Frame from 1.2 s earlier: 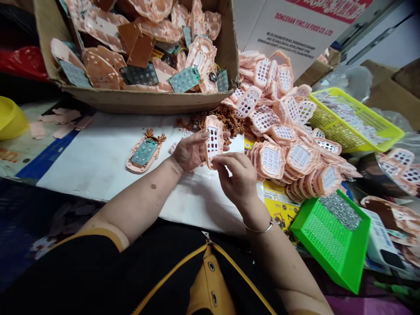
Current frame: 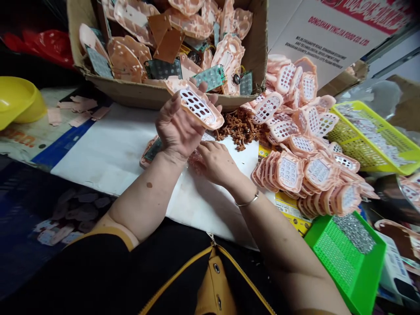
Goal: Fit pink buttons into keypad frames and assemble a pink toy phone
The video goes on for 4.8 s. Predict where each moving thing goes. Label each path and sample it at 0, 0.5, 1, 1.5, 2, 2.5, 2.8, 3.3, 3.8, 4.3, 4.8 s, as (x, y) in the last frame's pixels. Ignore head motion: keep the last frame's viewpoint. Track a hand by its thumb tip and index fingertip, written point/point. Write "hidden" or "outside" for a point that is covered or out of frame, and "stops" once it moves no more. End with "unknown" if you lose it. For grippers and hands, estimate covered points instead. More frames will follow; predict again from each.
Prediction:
pink keypad frame: (195, 103) (212, 120) (233, 148) (222, 131) (237, 162) (237, 163) (238, 154) (242, 158) (244, 157) (295, 167) (293, 169)
white keypad button sheet: hidden (243, 155) (234, 166) (226, 176) (258, 165) (261, 167) (253, 163) (244, 156) (244, 157) (296, 166) (293, 169)
left hand: (176, 93)/(191, 73) (205, 113)/(221, 96) (230, 142)/(247, 140) (214, 120)/(232, 111) (239, 158)/(249, 156) (235, 152)/(251, 157) (234, 147)/(253, 144) (237, 152)/(257, 147) (238, 143)/(259, 148) (249, 149)/(253, 148) (249, 144)/(252, 146)
right hand: (195, 158)/(195, 150) (257, 144)/(252, 139) (268, 154)/(271, 139) (231, 181)/(230, 176) (264, 170)/(262, 160) (264, 180)/(260, 168) (260, 179)/(260, 167) (250, 174)/(245, 159) (246, 183)/(246, 165) (292, 180)/(285, 172) (269, 131)/(278, 129)

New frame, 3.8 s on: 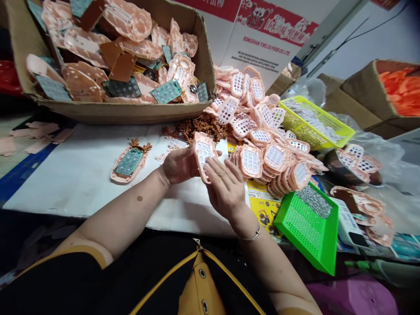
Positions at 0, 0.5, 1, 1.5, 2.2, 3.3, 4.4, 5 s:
pink keypad frame: (205, 156) (254, 158) stops
white keypad button sheet: (205, 156) (254, 157) stops
pink keypad frame: hidden hidden hidden (260, 109) (200, 138) (181, 137) (184, 140) (155, 122)
left hand: (194, 145)/(218, 147) (204, 148)/(214, 147) (204, 144)/(213, 146) (206, 146)/(211, 145) (183, 143)/(204, 120) (164, 117)/(187, 121) (170, 123)/(190, 130) (124, 108)/(150, 106)
right hand: (211, 178)/(205, 163) (253, 170)/(248, 164) (232, 131)/(239, 128) (273, 107)/(272, 98) (215, 144)/(218, 129) (207, 152)/(202, 149) (182, 171)/(177, 156) (193, 146)/(191, 143)

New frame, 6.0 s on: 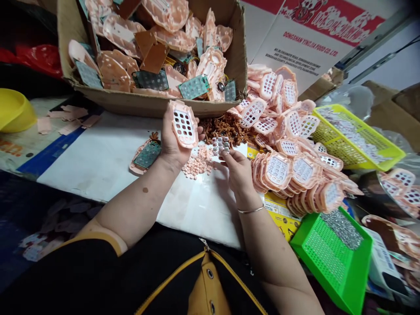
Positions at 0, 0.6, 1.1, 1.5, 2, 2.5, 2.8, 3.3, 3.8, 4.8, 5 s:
pink keypad frame: (184, 123) (206, 140) (209, 141) (215, 149) (218, 149) (218, 142) (222, 149) (222, 164) (239, 175) (244, 171) (252, 166)
white keypad button sheet: (220, 146) (234, 142) (230, 147) (223, 146) (217, 149) (218, 142) (221, 148) (221, 163) (239, 174) (244, 171) (252, 166)
pink toy phone shell with antlers and circuit board: (146, 156) (146, 156) (146, 156) (146, 156) (146, 156) (146, 156) (146, 156) (146, 156) (146, 156) (197, 174) (208, 174)
left hand: (167, 104)/(192, 110) (196, 116)/(215, 121) (209, 118)/(218, 123) (209, 125)/(223, 132) (207, 123)/(228, 132) (204, 117)/(225, 129) (214, 129)/(230, 131) (209, 138)/(207, 166) (207, 144)/(195, 126) (211, 188)/(193, 150) (221, 190)/(207, 150)
right hand: (221, 151)/(222, 157) (231, 149)/(233, 153) (236, 146)/(232, 150) (230, 157)/(227, 149) (212, 166)/(215, 150) (214, 169)/(207, 161) (253, 161)/(248, 151) (247, 164)/(206, 157) (269, 179)/(235, 159) (266, 175)/(241, 157) (268, 169)/(246, 155)

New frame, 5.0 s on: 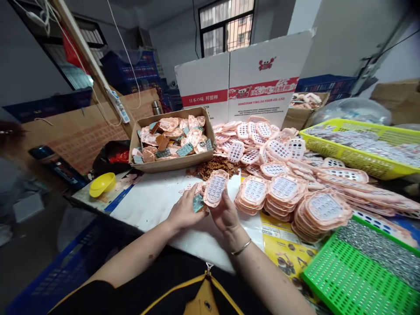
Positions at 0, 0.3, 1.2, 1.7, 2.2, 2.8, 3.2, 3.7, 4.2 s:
pink keypad frame: (215, 188) (217, 188) (200, 195) (199, 195) (200, 192) (196, 198) (197, 199) stops
white keypad button sheet: (215, 188) (217, 188) (200, 195) hidden hidden hidden hidden hidden hidden
pink toy phone shell with antlers and circuit board: (198, 201) (194, 207) (187, 198) (195, 193) (197, 191) (194, 196) (195, 198) stops
left hand: (207, 212)/(196, 184) (189, 195)/(196, 191) (185, 182)/(192, 190) (200, 185)/(200, 189) (201, 189)/(202, 180) (193, 193)/(197, 190) (198, 203)/(201, 195) (202, 205)/(208, 192) (205, 202)/(207, 192)
right hand: (223, 188)/(213, 182) (225, 189)/(214, 182) (198, 197)/(200, 186) (193, 204)/(199, 187) (192, 204)/(198, 186) (193, 208)/(193, 195) (198, 206)/(192, 200) (201, 205)/(196, 197) (206, 203)/(202, 208)

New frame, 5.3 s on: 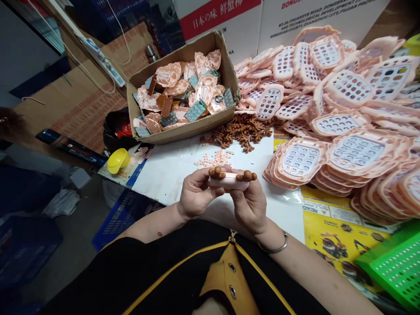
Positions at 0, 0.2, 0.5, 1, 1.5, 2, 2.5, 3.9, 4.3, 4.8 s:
pink keypad frame: (230, 183) (230, 180) (236, 184) (243, 171) (245, 166) (251, 167) (244, 164) (212, 202) (209, 198) (195, 187)
pink toy phone shell with antlers and circuit board: (230, 181) (230, 178) (236, 182) (243, 169) (245, 165) (251, 166) (244, 163) (212, 202) (209, 197) (195, 185)
left hand: (223, 191)/(220, 173) (223, 187)/(224, 171) (233, 185)/(234, 175) (242, 182)/(243, 160) (253, 173)/(246, 154) (257, 169)/(252, 158) (251, 182)/(241, 157) (217, 203)/(217, 201) (214, 202)/(216, 193) (174, 178)/(199, 162)
right hand: (231, 189)/(229, 174) (230, 189)/(228, 175) (232, 192)/(233, 179) (257, 170)/(242, 158) (251, 166)/(234, 154) (251, 165)/(233, 156) (256, 158)/(239, 153) (220, 203)/(214, 202) (219, 201)/(216, 191) (198, 209)/(199, 187)

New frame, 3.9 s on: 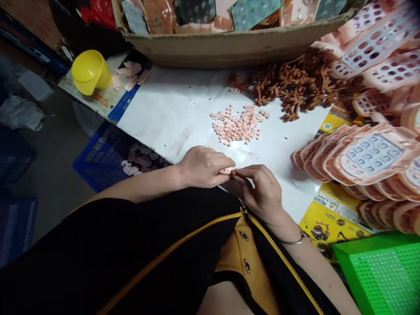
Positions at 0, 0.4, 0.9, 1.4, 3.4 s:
pink keypad frame: (226, 171) (224, 165) (221, 155) (237, 211) (321, 265)
pink toy phone shell with antlers and circuit board: (226, 171) (224, 165) (223, 152) (239, 209) (322, 264)
left hand: (231, 173)/(228, 169) (227, 170)/(230, 160) (201, 136)/(233, 116) (232, 230)/(259, 186) (347, 285)/(346, 268)
right hand: (238, 176)/(233, 174) (237, 174)/(240, 162) (220, 184)/(224, 154) (227, 230)/(243, 195) unknown

